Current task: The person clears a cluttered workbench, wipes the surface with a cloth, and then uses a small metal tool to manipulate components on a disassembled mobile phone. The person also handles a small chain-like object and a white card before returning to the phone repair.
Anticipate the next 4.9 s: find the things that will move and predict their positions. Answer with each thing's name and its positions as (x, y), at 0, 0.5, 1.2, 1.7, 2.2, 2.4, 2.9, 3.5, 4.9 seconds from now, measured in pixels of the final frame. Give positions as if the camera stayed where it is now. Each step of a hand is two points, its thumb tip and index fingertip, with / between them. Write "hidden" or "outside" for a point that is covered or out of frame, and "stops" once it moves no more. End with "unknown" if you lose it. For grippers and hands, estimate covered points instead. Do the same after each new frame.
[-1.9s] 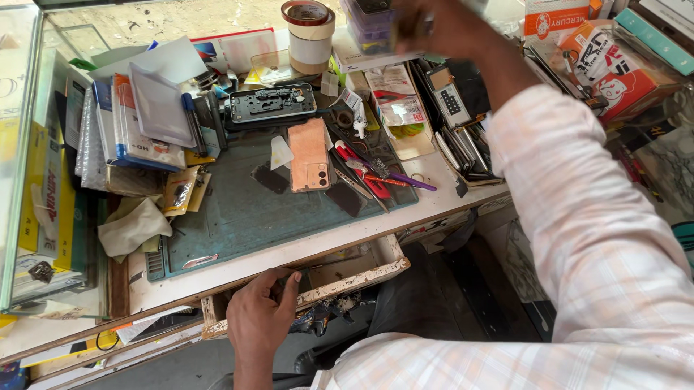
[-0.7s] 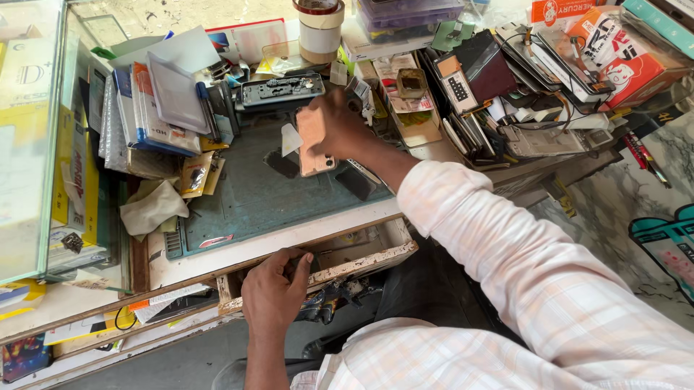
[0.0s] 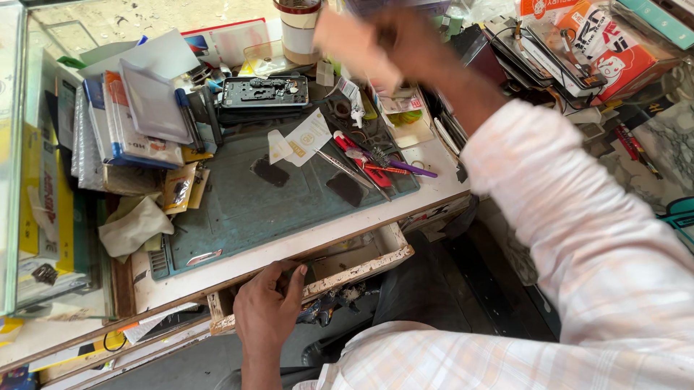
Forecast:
peach-colored smartphone: (356, 49) (366, 24) outside outside hidden hidden hidden hidden hidden
white card with gold print: (308, 138) (308, 138) (300, 148) (303, 153) (314, 148) stops
silver metal hand tool: (342, 167) (342, 167) (342, 167) (342, 167) (342, 167) (338, 163) (378, 136) hidden (409, 78)

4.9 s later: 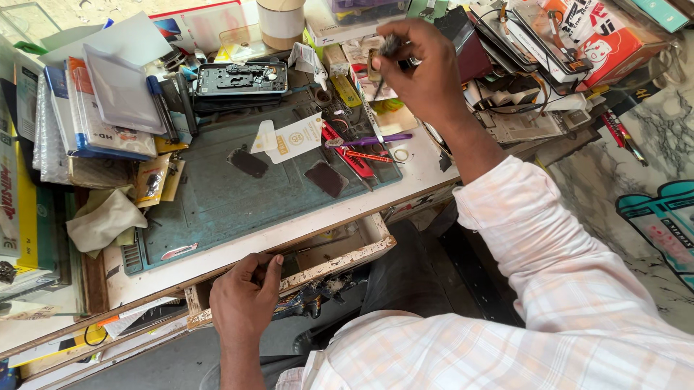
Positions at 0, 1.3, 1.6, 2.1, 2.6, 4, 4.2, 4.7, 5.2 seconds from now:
red utility knife: (346, 151) (346, 151) (346, 151) (346, 151) (346, 151) (350, 146) (355, 123) (364, 124) (356, 100)
purple-handled tool: (382, 139) (367, 112) (362, 133) stops
small orange screwdriver: (368, 156) (368, 156) (368, 156) (351, 109) (356, 79) (339, 103) stops
silver metal hand tool: (385, 63) (345, 79) (345, 79) (345, 79) hidden hidden hidden hidden hidden
right hand: (376, 62)/(382, 35) (348, 99)/(356, 80) (355, 122)/(361, 114) (358, 129)/(364, 125) (358, 95)/(367, 90) (335, 144)/(357, 135) (346, 123)/(360, 120) (342, 104)/(347, 98) (347, 141)/(352, 132)

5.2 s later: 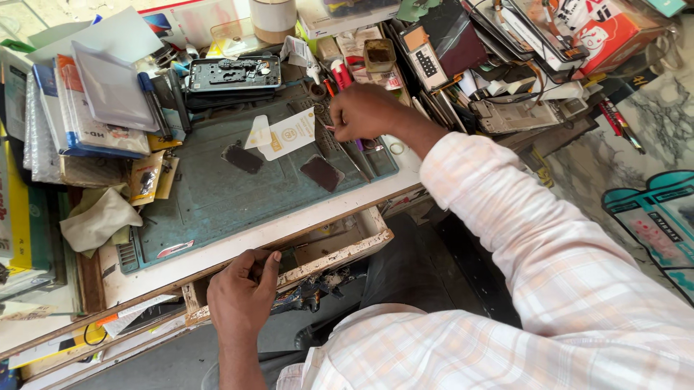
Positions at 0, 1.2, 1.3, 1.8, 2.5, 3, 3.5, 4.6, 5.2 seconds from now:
white card with gold print: (290, 134) (290, 134) (290, 134) (290, 134) (290, 134) (290, 134) (279, 141) (312, 179) (415, 207)
dark rounded patch: (243, 158) (243, 158) (243, 158) (243, 158) (243, 158) (243, 158) (243, 158) (243, 158) (238, 175)
thin rubber band: (331, 122) (387, 142) (384, 142) hidden hidden (406, 140) stops
left hand: (277, 255)/(269, 260) (276, 256)/(268, 260) (276, 256)/(268, 261) (278, 255)/(269, 259) (276, 255)/(267, 260) (277, 256)/(268, 260) (276, 254)/(269, 259) (238, 174)/(249, 140) (245, 186)/(234, 164)
right hand: (343, 135)/(348, 126) (390, 147)/(390, 144) (384, 146)/(385, 142) (367, 142)/(371, 135) (330, 114)/(330, 111) (394, 130)/(397, 126) (291, 156)/(254, 126) (319, 183)/(312, 164) (412, 204)/(409, 191)

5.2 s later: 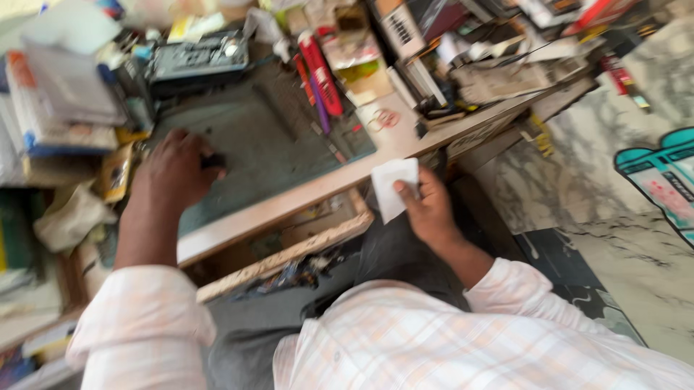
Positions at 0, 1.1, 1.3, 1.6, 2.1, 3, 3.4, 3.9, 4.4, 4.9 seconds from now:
white card with gold print: (395, 186) (371, 199) (376, 197) (388, 189) (420, 154) hidden hidden hidden hidden hidden
dark rounded patch: (214, 163) (300, 186) (351, 195) (375, 197) (409, 163) (381, 134) hidden hidden hidden (380, 139)
left hand: (222, 174)/(209, 152) (298, 198)/(294, 186) (362, 205)/(346, 198) (390, 197)/(371, 173) (365, 171)/(356, 161) (350, 157)/(350, 155) (269, 195)/(254, 184) (268, 203)/(230, 182) (266, 204)/(236, 183) (274, 212)/(243, 189)
right hand: (393, 183)/(391, 170) (375, 198)/(377, 177) (378, 198)/(382, 174) (393, 206)/(396, 168) (419, 167)/(426, 147) (384, 173)/(387, 153) (316, 164)/(312, 154) (212, 132)/(217, 126) (223, 100)/(241, 98) (128, 230)/(110, 216)

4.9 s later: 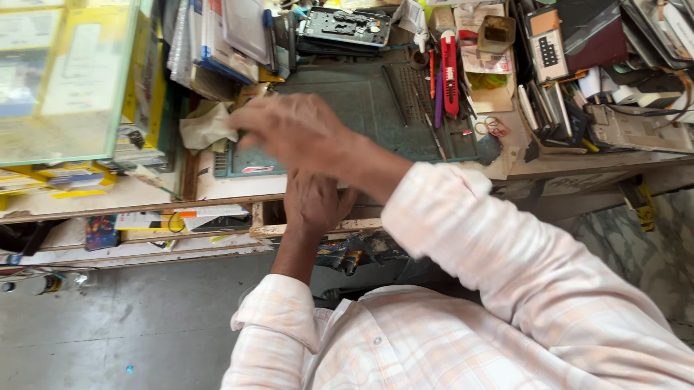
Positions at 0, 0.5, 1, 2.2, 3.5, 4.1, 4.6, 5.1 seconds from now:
off-white cloth: (207, 128) (207, 128) (207, 128) (207, 128) (185, 74) (190, 136) (190, 136) hidden
yellow-green cloth: (204, 113) (204, 113) (204, 113) (204, 113) (204, 113) (198, 94) (349, 70) (303, 111)
left hand: (362, 182)/(342, 153) (368, 196)/(349, 159) (367, 198)/(357, 142) (366, 198)/(357, 145) (368, 193)/(349, 140) (366, 193)/(344, 143) (374, 178)/(342, 138) (282, 123)/(275, 113)
right hand: (251, 150)/(240, 133) (278, 138)/(281, 131) (241, 153)/(245, 146) (236, 165)/(241, 146) (215, 72)/(213, 58) (194, 95)/(217, 89) (341, 36)/(354, 34) (311, 107)/(302, 101)

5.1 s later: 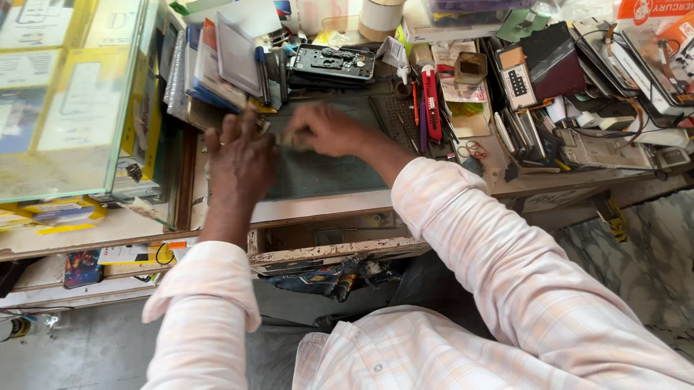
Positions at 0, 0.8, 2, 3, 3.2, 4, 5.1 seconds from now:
yellow-green cloth: (295, 140) (289, 137) (287, 161) (459, 169) (397, 166) stops
thin dark chain-like strip: hidden hidden hidden hidden hidden (512, 217) (414, 273)
left hand: (274, 152)/(267, 142) (246, 137)/(253, 116) (245, 183)/(249, 176) (257, 200)/(250, 196) (262, 199)/(256, 195) (264, 216)/(257, 190) (307, 331)/(307, 332)
right hand: (302, 136)/(293, 131) (285, 138)/(286, 129) (292, 172)/(281, 166) (464, 178)/(458, 159) (449, 172)/(448, 152) (482, 235)/(476, 234) (506, 214)/(494, 217)

